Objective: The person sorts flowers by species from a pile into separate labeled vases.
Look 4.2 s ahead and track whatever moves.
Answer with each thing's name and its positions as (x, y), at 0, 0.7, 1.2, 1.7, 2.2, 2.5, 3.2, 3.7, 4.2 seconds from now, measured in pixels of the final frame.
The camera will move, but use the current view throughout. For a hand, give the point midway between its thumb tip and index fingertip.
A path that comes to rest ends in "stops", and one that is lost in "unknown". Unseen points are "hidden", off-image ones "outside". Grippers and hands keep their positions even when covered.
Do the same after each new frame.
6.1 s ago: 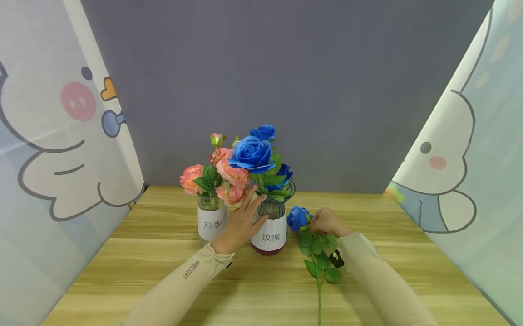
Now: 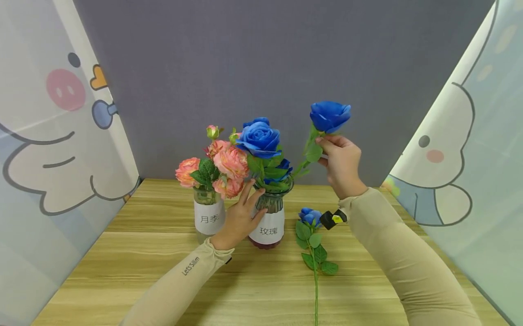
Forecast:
blue rose with long leafy stem: (315, 146) (302, 154) (298, 161) (293, 163) stops
right hand: (320, 135) (304, 147) (300, 154) (293, 164) (293, 170) (301, 172) (332, 175) (333, 189) (328, 209)

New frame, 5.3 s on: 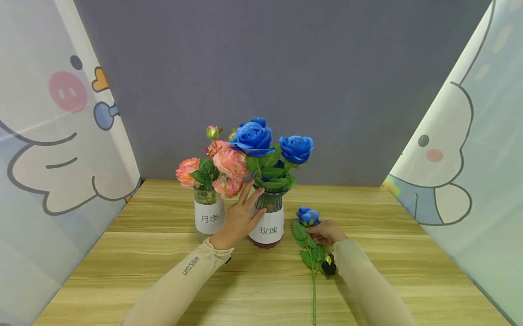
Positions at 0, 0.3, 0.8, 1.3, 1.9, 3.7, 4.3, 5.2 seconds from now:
blue rose with long leafy stem: (311, 244) (309, 242) (322, 235) (338, 223) (349, 211) (376, 153) (356, 148) (318, 155)
right hand: (309, 237) (310, 235) (332, 229) (355, 217) (369, 204) (406, 148) (374, 139) (325, 152)

